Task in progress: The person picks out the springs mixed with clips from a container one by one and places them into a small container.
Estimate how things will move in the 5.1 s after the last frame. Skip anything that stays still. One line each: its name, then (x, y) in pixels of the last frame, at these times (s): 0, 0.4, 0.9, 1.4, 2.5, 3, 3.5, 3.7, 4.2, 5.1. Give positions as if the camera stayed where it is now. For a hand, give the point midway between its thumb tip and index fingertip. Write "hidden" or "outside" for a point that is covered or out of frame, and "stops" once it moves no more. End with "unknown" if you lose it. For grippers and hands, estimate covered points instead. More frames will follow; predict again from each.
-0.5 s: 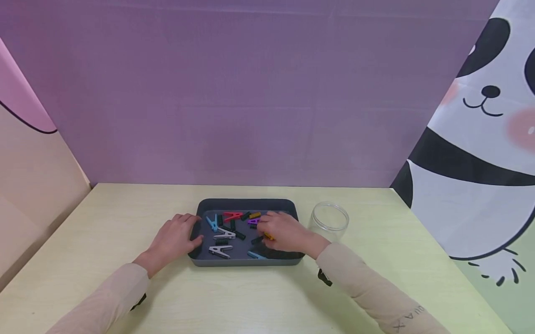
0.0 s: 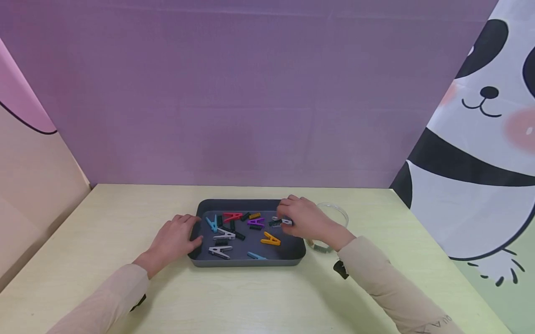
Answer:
black coil spring: (276, 223) (298, 209) (316, 206) (325, 216) (311, 233) (311, 233) (311, 233) (311, 233) hidden hidden
right hand: (290, 221) (309, 209) (331, 206) (339, 213) (334, 214) (333, 207) (316, 207) (308, 212) (292, 222) (270, 223)

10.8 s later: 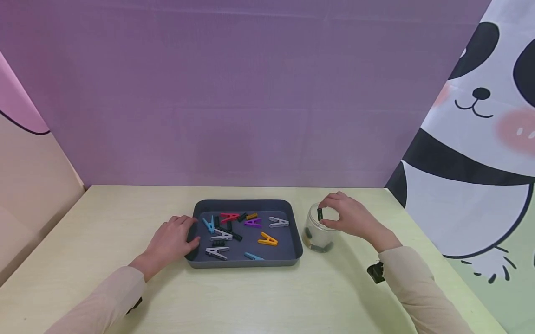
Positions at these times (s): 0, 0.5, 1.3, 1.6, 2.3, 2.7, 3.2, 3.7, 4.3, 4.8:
black coil spring: (320, 214) (315, 234) hidden hidden hidden hidden hidden hidden hidden hidden
right hand: (328, 214) (328, 214) (327, 211) (320, 208) (295, 220) (281, 230) (269, 236) (258, 235) (253, 237) (252, 238)

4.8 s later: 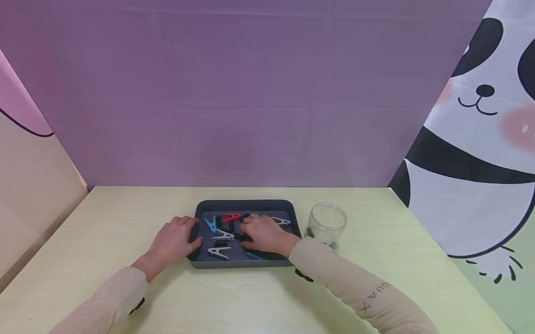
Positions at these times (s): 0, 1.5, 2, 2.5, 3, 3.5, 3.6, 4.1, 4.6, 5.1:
black coil spring: (239, 237) (241, 236) (246, 234) (258, 226) (279, 214) (304, 206) (308, 205) (322, 205) (322, 216) (322, 219)
right hand: (254, 238) (257, 235) (261, 232) (274, 225) (294, 215) (320, 207) (324, 205) (337, 206) (336, 215) (334, 216)

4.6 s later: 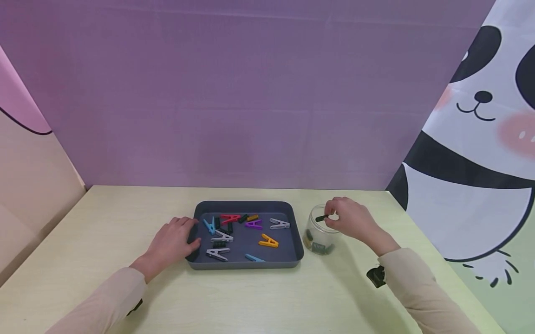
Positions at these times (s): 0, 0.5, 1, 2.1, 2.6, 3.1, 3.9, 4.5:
black coil spring: (321, 218) (321, 221) (314, 235) hidden hidden hidden hidden hidden
right hand: (335, 217) (333, 218) (333, 217) (305, 210) (284, 215) (274, 215) (266, 214) (266, 215)

